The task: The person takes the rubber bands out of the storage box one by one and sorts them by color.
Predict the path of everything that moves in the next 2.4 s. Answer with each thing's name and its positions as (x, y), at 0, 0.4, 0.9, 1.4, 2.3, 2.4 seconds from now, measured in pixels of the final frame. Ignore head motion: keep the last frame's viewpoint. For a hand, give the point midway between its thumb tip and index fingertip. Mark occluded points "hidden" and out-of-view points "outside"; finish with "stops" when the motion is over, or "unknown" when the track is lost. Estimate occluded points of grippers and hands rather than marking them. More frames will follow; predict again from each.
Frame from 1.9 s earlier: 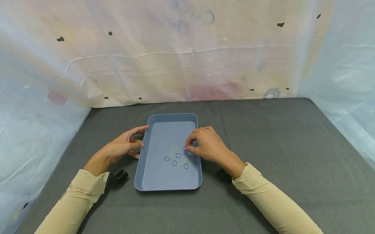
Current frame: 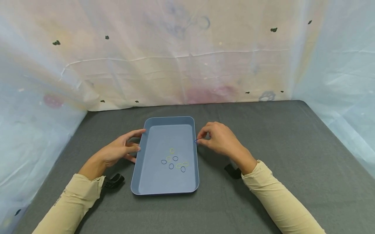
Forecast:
small blue rubber band: (197, 142) (201, 142) (204, 142) (205, 144) stops
right hand: (195, 142) (199, 141) (202, 142) (204, 145) stops

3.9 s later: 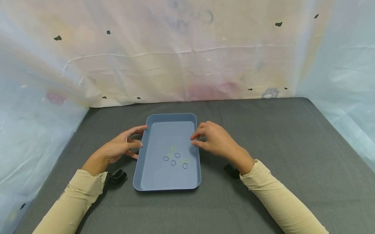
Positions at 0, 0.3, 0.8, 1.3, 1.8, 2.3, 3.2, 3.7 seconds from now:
right hand: (189, 144) (183, 153) (181, 165) (182, 166) (182, 166) (183, 166) (182, 165) (184, 159)

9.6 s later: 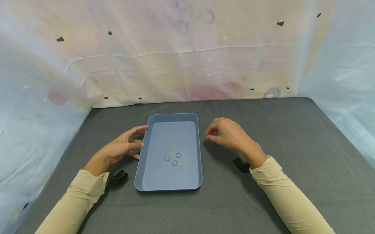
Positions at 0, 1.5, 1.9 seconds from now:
right hand: (205, 138) (176, 154) (177, 156)

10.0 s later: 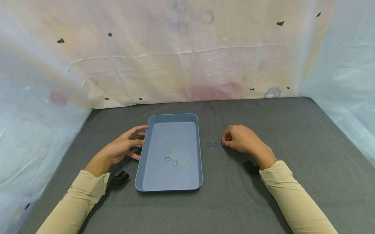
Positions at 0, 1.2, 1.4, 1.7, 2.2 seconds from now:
right hand: (223, 144) (218, 141) (217, 140) (214, 138) (206, 140)

